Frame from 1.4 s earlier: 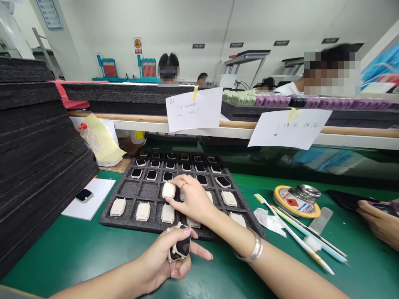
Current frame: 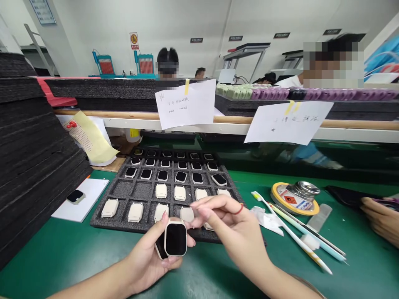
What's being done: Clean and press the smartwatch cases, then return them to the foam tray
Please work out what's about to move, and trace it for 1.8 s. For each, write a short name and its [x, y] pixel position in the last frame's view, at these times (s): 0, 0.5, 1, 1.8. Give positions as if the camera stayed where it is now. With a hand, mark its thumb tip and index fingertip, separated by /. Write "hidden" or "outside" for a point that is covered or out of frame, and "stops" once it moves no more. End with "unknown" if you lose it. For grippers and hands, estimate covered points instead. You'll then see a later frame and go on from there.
clear protective film: [188, 214] [188, 209] [189, 203] hidden
left hand: [171, 211]/[187, 228] [166, 207]/[184, 225] [167, 210]/[184, 226] [174, 217]/[182, 235]
right hand: [197, 210]/[197, 218] [172, 254]/[170, 213] [197, 230]/[192, 213] [169, 263]/[168, 220]

